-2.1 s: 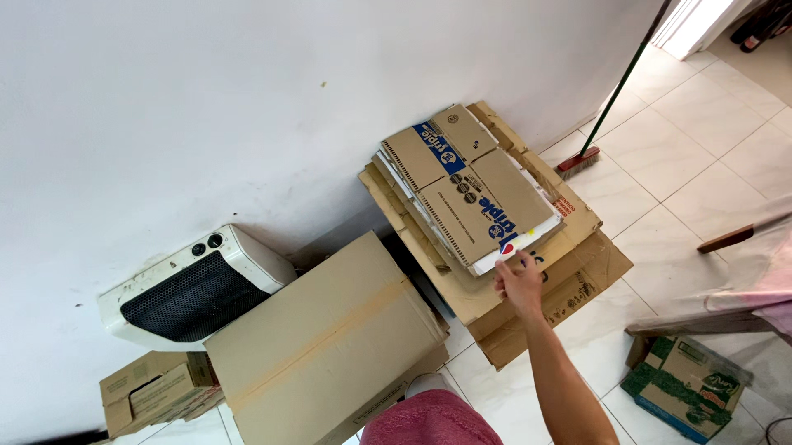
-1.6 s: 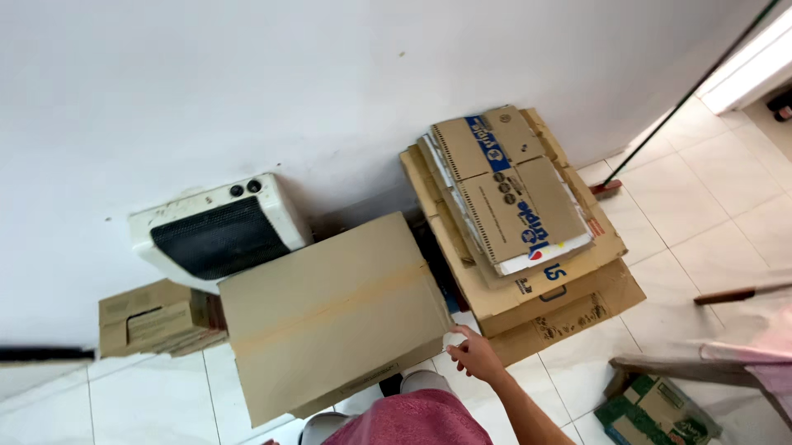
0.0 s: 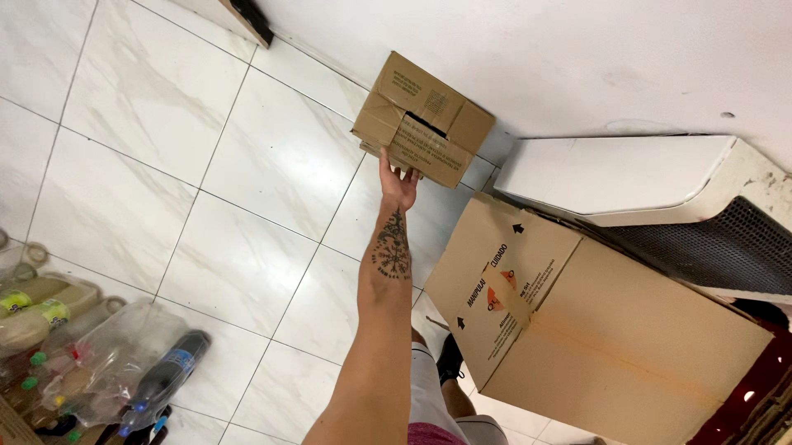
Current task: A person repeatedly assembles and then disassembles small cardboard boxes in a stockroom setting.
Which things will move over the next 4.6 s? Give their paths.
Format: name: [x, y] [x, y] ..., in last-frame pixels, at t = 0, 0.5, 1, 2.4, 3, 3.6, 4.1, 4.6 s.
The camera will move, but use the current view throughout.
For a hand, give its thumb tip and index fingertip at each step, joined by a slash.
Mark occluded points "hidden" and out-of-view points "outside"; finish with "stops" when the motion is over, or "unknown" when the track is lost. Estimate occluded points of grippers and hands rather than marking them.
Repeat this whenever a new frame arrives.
cardboard box with green print: [423, 120] [424, 125] [460, 228] [658, 410] [642, 375] [648, 396] [670, 406] [662, 402]
left hand: [382, 140]/[386, 158] [412, 147]/[394, 162] [432, 251]/[419, 235] [620, 403]/[591, 338] [599, 386]/[556, 314] [564, 347]/[583, 312] [654, 432]/[634, 351] [658, 437]/[626, 347]

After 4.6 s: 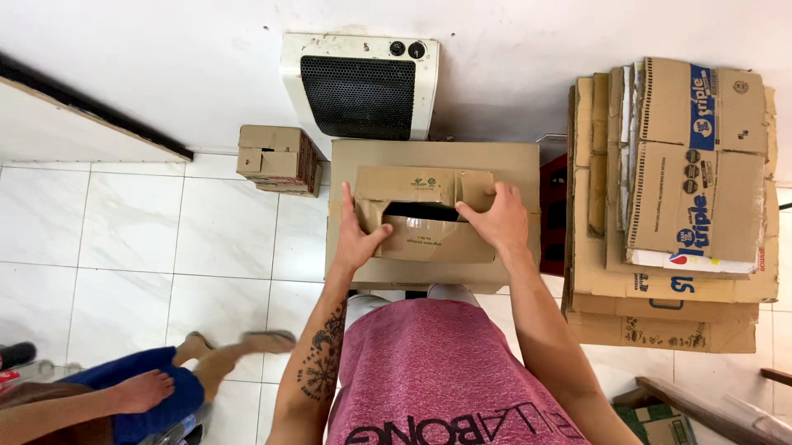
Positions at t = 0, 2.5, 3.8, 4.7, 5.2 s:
cardboard box with green print: [424, 214] [700, 165] stops
small cardboard box with red triple logo: [271, 153] [271, 153] [271, 153] [271, 159] [215, 183]
left hand: [395, 224]/[344, 177] [321, 284]/[314, 287] [284, 226]/[280, 233] [275, 183]/[249, 179] [217, 215]/[182, 207]
right hand: [456, 205]/[489, 194] [678, 279]/[678, 288] unknown

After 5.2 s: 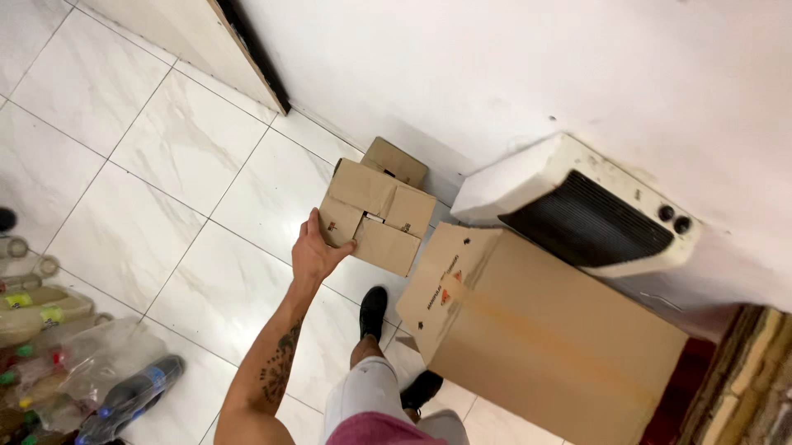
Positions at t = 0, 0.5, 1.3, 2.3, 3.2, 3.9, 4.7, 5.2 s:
small cardboard box with red triple logo: [376, 218] [480, 353] [568, 389] [561, 389] [612, 399] [608, 394] [587, 373] [680, 417]
left hand: [354, 245]/[315, 210] [441, 375]/[403, 320] [540, 408]/[514, 354] [500, 367]/[491, 330] [584, 392]/[556, 329] [583, 406]/[569, 335] [531, 342]/[517, 333] [638, 365]/[614, 322]

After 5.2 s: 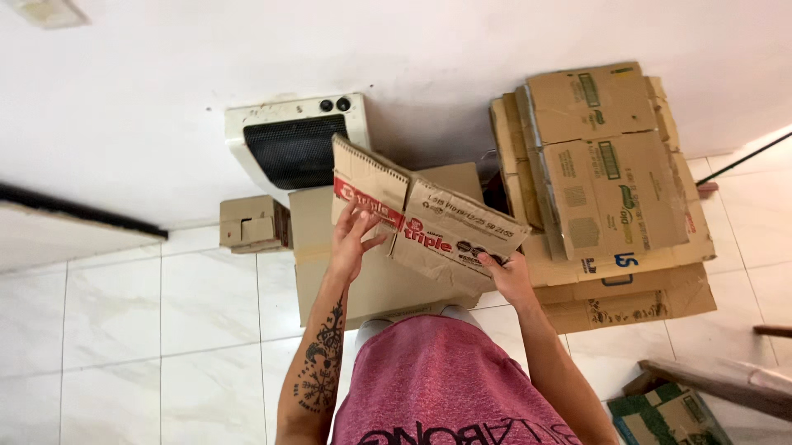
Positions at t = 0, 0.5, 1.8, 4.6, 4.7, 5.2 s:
small cardboard box with red triple logo: [421, 222] [572, 182] [593, 130] stops
small cardboard box with red triple logo: [250, 222] [250, 222] [250, 222] [176, 262] [185, 257] [349, 234]
left hand: [366, 213]/[357, 200] [380, 264]/[379, 258] [392, 299]/[382, 288] [216, 295]/[193, 297] [226, 292]/[196, 293] [358, 267]/[324, 253]
right hand: [473, 238]/[484, 263] [623, 239]/[627, 236] [475, 308]/[477, 310] [463, 317]/[463, 322] [458, 317]/[463, 324] [459, 302]/[461, 305]

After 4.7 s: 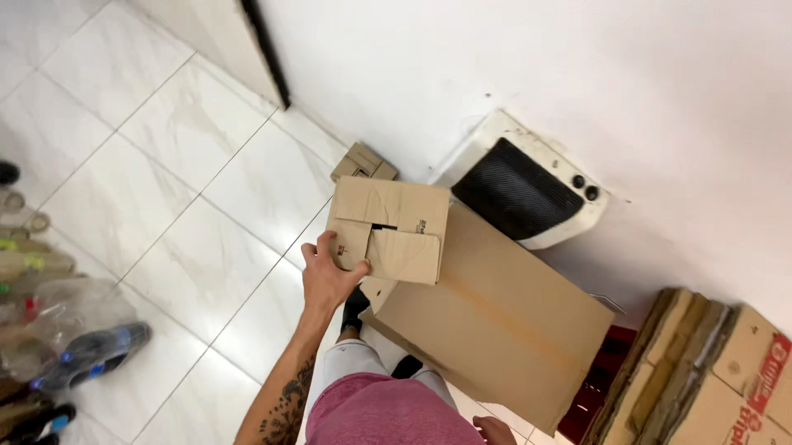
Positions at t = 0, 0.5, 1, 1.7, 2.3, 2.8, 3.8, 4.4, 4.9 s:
small cardboard box with red triple logo: [387, 230] [497, 309] [500, 344] [498, 342] [507, 353] [524, 346] [519, 357] [520, 356] [511, 341]
left hand: [365, 265]/[335, 236] [474, 339]/[452, 295] [477, 368]/[458, 342] [471, 356]/[460, 326] [472, 329]/[463, 307] [461, 317]/[472, 301] [512, 375]/[490, 305] [467, 320]/[465, 281] [458, 294]/[456, 282]
right hand: [474, 417]/[470, 424] [500, 419]/[495, 420] [535, 381]/[538, 371] [514, 347]/[543, 349] [594, 385]/[557, 367] [612, 396]/[584, 366] [531, 361]/[564, 354] [611, 391]/[586, 371] [531, 407]/[541, 396]

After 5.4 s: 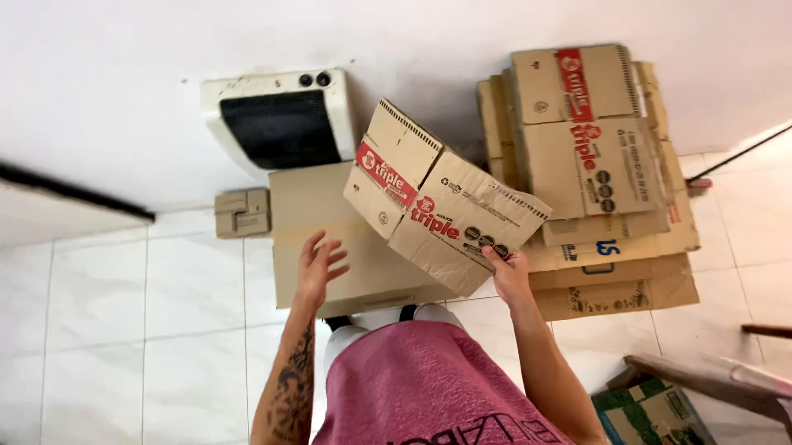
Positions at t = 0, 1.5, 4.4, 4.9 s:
small cardboard box with red triple logo: [439, 200] [579, 133] stops
small cardboard box with black dashed markings: [243, 213] [243, 213] [215, 235] [346, 227]
right hand: [481, 240]/[482, 238] [528, 247]/[530, 261] [427, 324]/[433, 327] [387, 222]/[390, 211]

